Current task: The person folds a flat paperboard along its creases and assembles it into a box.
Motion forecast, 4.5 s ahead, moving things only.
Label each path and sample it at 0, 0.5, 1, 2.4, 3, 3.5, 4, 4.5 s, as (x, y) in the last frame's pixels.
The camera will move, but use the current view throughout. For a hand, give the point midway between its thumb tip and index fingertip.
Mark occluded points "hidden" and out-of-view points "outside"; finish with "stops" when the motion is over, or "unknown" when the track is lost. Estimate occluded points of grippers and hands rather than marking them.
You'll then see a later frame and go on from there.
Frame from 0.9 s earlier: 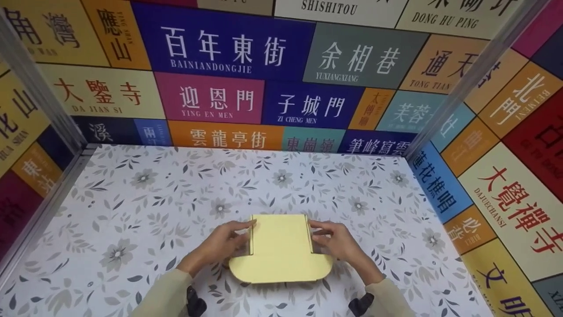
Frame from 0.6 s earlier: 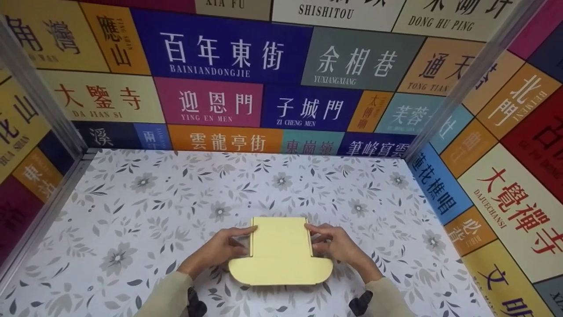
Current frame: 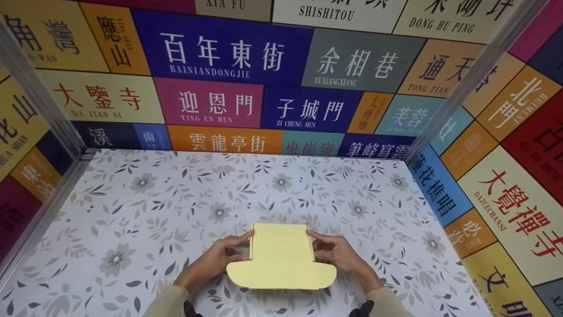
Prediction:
yellow paperboard box: (281, 256) (284, 253) (278, 243) (278, 243) (278, 244) (279, 245) stops
left hand: (257, 240) (260, 237) (256, 237) (235, 213) (239, 224) (241, 235) (253, 245) (257, 248)
right hand: (315, 238) (314, 232) (310, 231) (327, 229) (332, 225) (332, 231) (325, 240) (321, 241)

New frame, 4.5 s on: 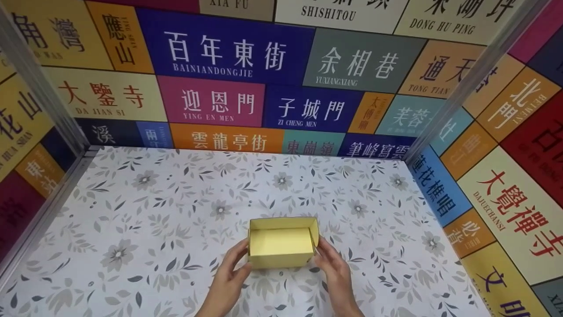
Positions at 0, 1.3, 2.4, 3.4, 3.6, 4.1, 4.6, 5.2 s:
left hand: (258, 244) (251, 241) (260, 230) (256, 238) (256, 238) stops
right hand: (321, 238) (320, 239) (311, 226) (313, 233) (312, 232) (313, 235) stops

